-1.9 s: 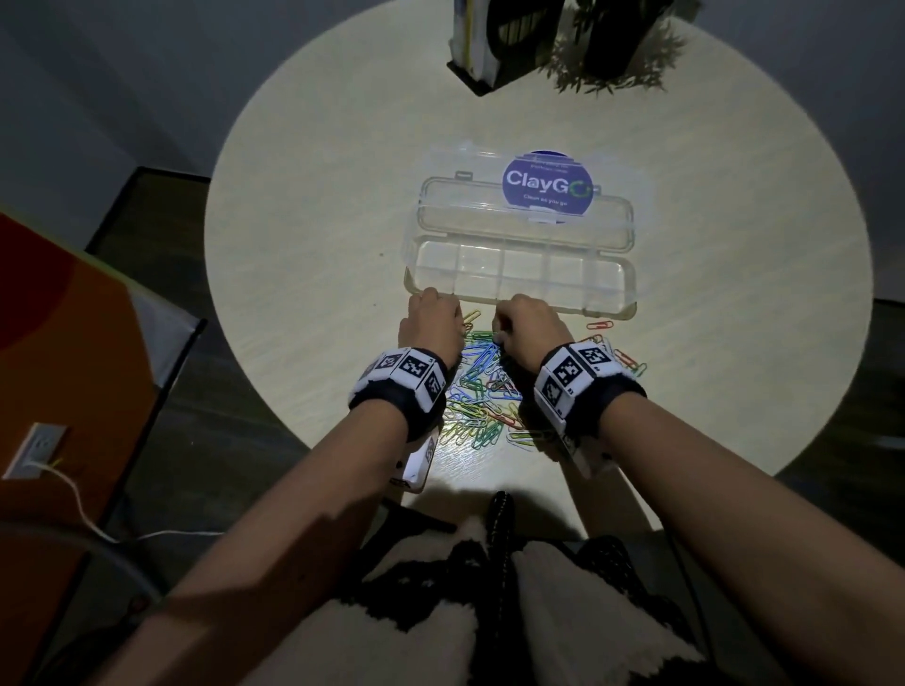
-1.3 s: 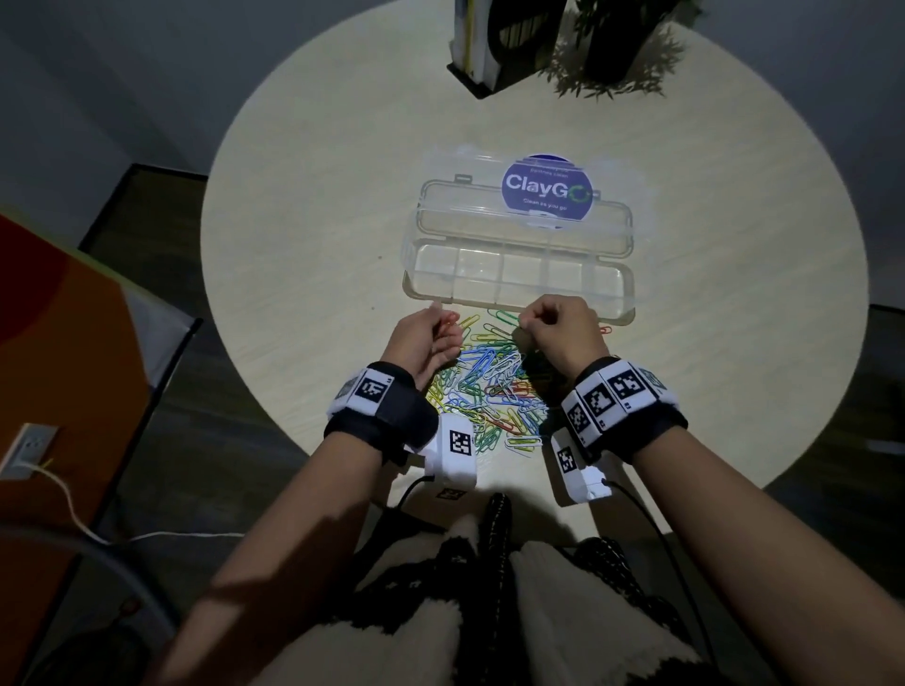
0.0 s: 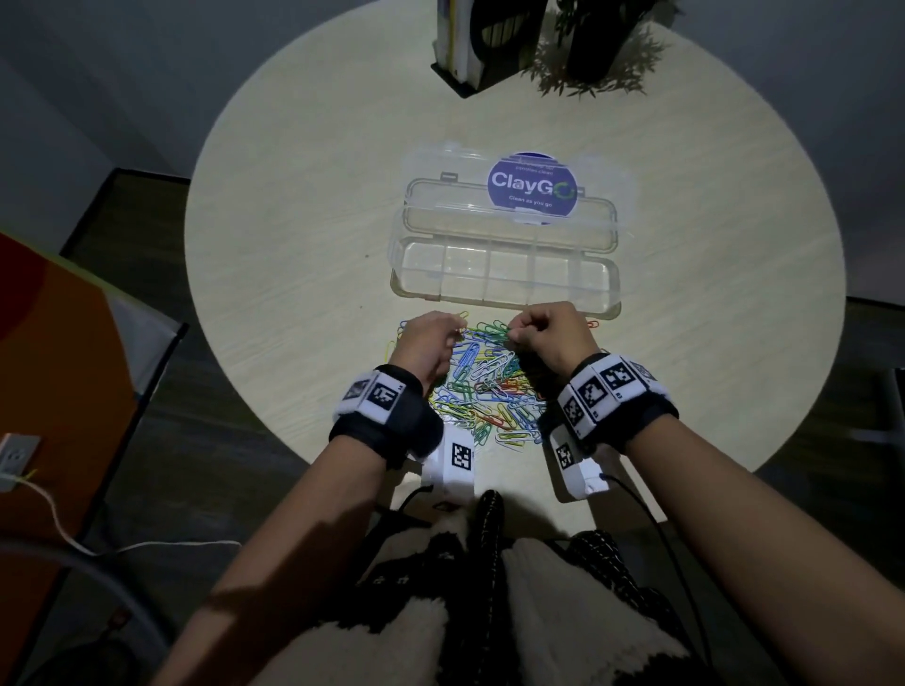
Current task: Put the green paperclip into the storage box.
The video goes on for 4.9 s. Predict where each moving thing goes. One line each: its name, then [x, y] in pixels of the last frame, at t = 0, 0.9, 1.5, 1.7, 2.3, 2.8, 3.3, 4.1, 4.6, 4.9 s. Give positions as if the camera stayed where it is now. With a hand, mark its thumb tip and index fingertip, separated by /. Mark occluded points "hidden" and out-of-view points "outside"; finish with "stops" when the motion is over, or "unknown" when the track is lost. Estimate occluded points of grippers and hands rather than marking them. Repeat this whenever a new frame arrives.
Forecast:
bunch of green paperclips: hidden [433, 373] hidden hidden hidden [396, 361] [389, 367] [377, 378] [367, 387] [372, 380]
left hand: [458, 318]/[462, 327] [432, 318]/[437, 334] [408, 335]/[395, 329] [400, 328]/[390, 326] [412, 315]/[401, 331] [402, 310]/[411, 333] [449, 318]/[448, 336] [382, 326]/[380, 349] [371, 345]/[374, 358] [402, 367]/[396, 379]
right hand: [511, 334]/[506, 335] [499, 307]/[493, 306] [460, 334]/[456, 325] [488, 331]/[477, 323] [415, 331]/[419, 340] [480, 328]/[482, 334] [475, 334]/[463, 328] [434, 349]/[427, 349] [468, 356]/[461, 360] [463, 358]/[460, 366]

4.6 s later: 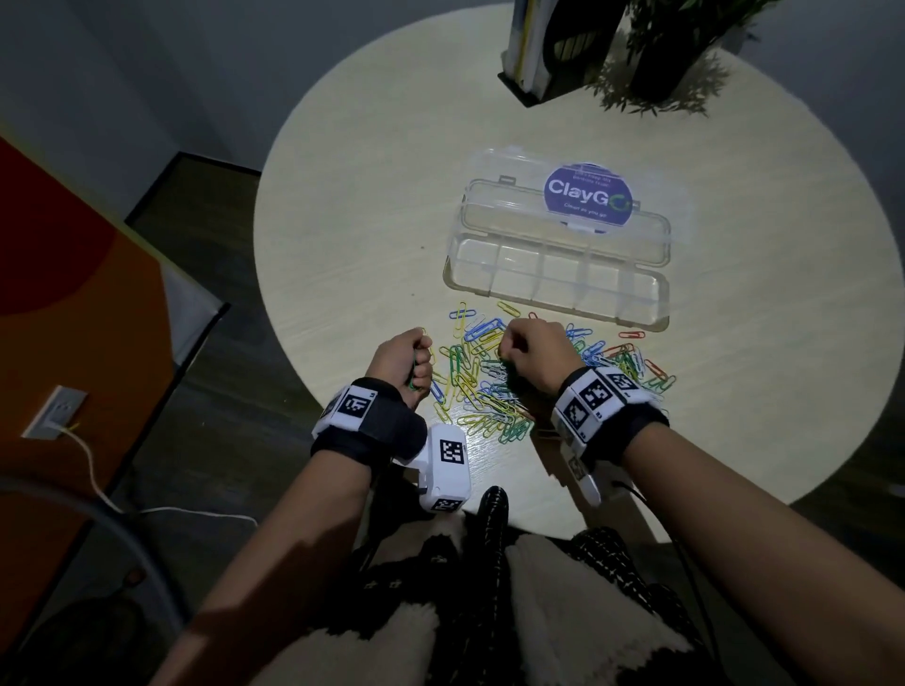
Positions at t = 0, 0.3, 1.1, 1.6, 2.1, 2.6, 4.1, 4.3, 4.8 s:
bunch of green paperclips: [413, 372] [418, 365] [434, 347] [430, 359] [426, 359] [441, 352] [462, 370] [464, 370] [457, 365]
left hand: [420, 333]/[423, 343] [446, 357]/[441, 368] [438, 307]/[455, 310] [430, 325]/[437, 338] [423, 323]/[439, 336] [440, 317]/[459, 327] [475, 328]/[473, 343] [475, 339]/[482, 344] [465, 329]/[472, 340]
right hand: [514, 352]/[506, 356] [508, 354]/[504, 362] [511, 318]/[504, 318] [498, 347]/[487, 352] [485, 345]/[488, 352] [501, 335]/[493, 332] [529, 371]/[526, 370] [537, 356]/[537, 355] [512, 342]/[519, 339]

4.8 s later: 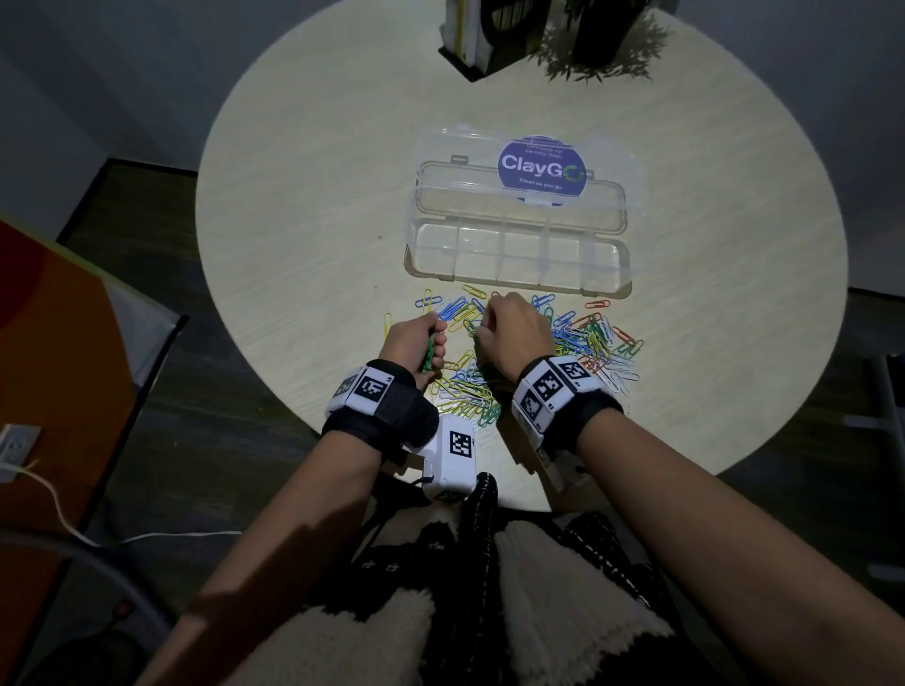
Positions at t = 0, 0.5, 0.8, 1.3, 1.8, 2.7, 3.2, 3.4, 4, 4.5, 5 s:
bunch of green paperclips: [428, 354] [436, 347] [440, 343] [428, 351] [444, 354] [471, 351] [462, 349] [460, 347] [456, 341] hidden hidden
left hand: [433, 316]/[440, 326] [445, 321]/[456, 321] [434, 301]/[458, 321] [433, 310]/[432, 332] [445, 319]/[463, 332] [493, 333]/[494, 334] [481, 325]/[485, 328] [470, 315]/[473, 321] [455, 301]/[482, 308] [427, 152]/[432, 192] [460, 192]/[462, 211]
right hand: [481, 324]/[488, 321] [484, 322]/[477, 325] [474, 309]/[471, 314] [479, 379]/[484, 373] [483, 315]/[480, 314] [499, 313]/[497, 311] [490, 328]/[506, 322] [504, 336]/[522, 326] [465, 316]/[461, 307] [516, 247]/[515, 258] [517, 245]/[516, 260]

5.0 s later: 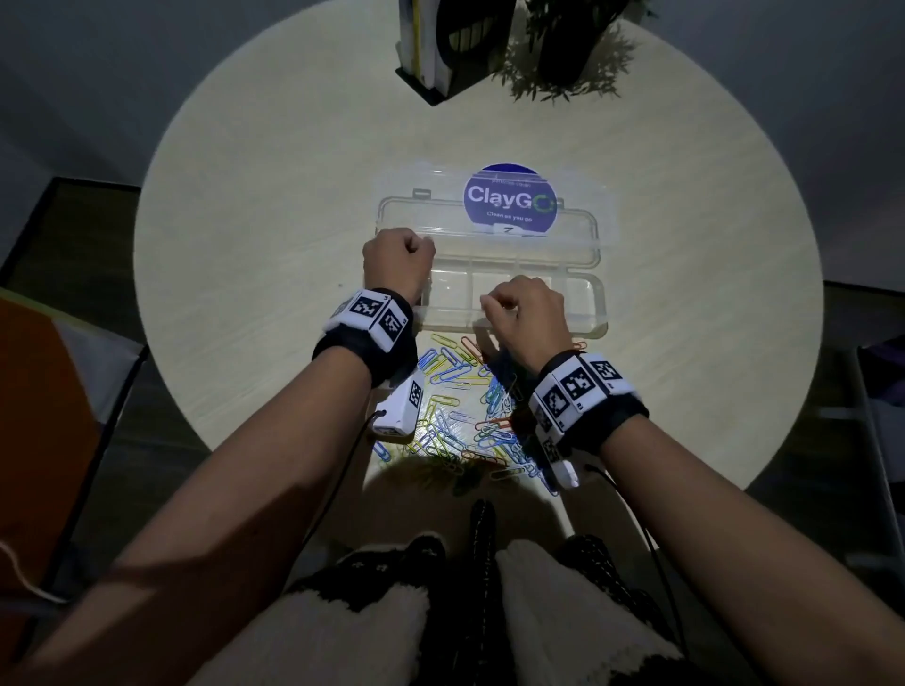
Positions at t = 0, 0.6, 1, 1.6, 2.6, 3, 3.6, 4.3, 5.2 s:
left hand: [422, 238]/[426, 259] [462, 343]/[466, 346] [454, 358]/[453, 351] [451, 362]/[452, 357] [469, 368]/[488, 382] [459, 377]/[474, 385] [455, 358]/[459, 369] [444, 341]/[454, 363] [442, 356]/[471, 371]
right hand: [486, 295]/[486, 307] [506, 372]/[494, 354] [536, 369]/[536, 362] [488, 363]/[485, 367] [523, 369]/[508, 371] [501, 366]/[507, 342] [508, 369]/[520, 371] [484, 337]/[482, 338] [469, 366]/[466, 365]

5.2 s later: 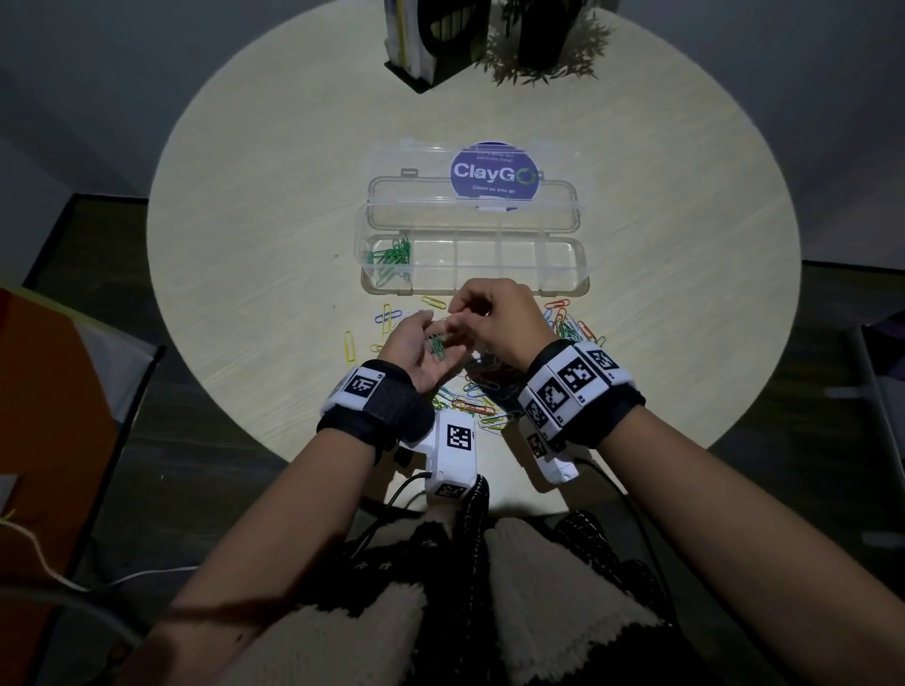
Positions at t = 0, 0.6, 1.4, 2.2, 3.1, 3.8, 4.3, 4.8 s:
bunch of green paperclips: [436, 345] [424, 341] [409, 336] hidden hidden [368, 375] [375, 378] [376, 383]
left hand: [432, 314]/[458, 323] [432, 330]/[440, 339] [415, 309]/[410, 320] [433, 387]/[423, 382] [445, 357]/[435, 365] [379, 336]/[375, 360] [386, 345]/[380, 363] [386, 352]/[382, 369]
right hand: [454, 315]/[452, 315] [479, 352]/[476, 358] [492, 346]/[489, 340] [458, 362]/[462, 360] [445, 348]/[443, 357] [430, 366]/[427, 365] [466, 400]/[452, 397] [458, 426]/[465, 425]

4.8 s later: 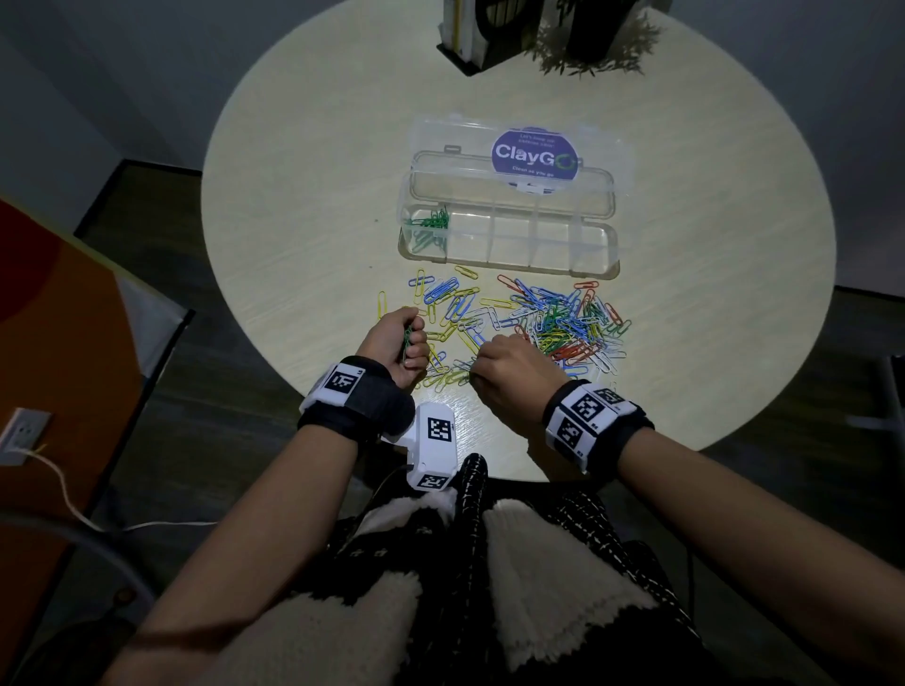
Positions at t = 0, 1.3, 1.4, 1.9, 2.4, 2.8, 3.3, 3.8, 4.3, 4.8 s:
bunch of green paperclips: [406, 339] [406, 327] [397, 327] [406, 330] [415, 333] [463, 326] [474, 314] [498, 312] [466, 285] [439, 213]
left hand: [417, 312]/[414, 325] [418, 297]/[412, 311] [407, 297]/[402, 312] [413, 305]/[409, 320] [416, 302]/[422, 312] [468, 294]/[485, 300] [487, 288]/[491, 298] [497, 280]/[526, 295] [472, 247]/[474, 261] [419, 126]/[434, 170]
right hand: [479, 390]/[487, 390] [494, 380]/[489, 377] [497, 366]/[489, 367] [456, 348]/[457, 350] [483, 330]/[482, 334] [479, 290]/[476, 285] [566, 306]/[560, 313] [568, 284]/[564, 289] [528, 223]/[521, 234] [509, 224]/[505, 230]

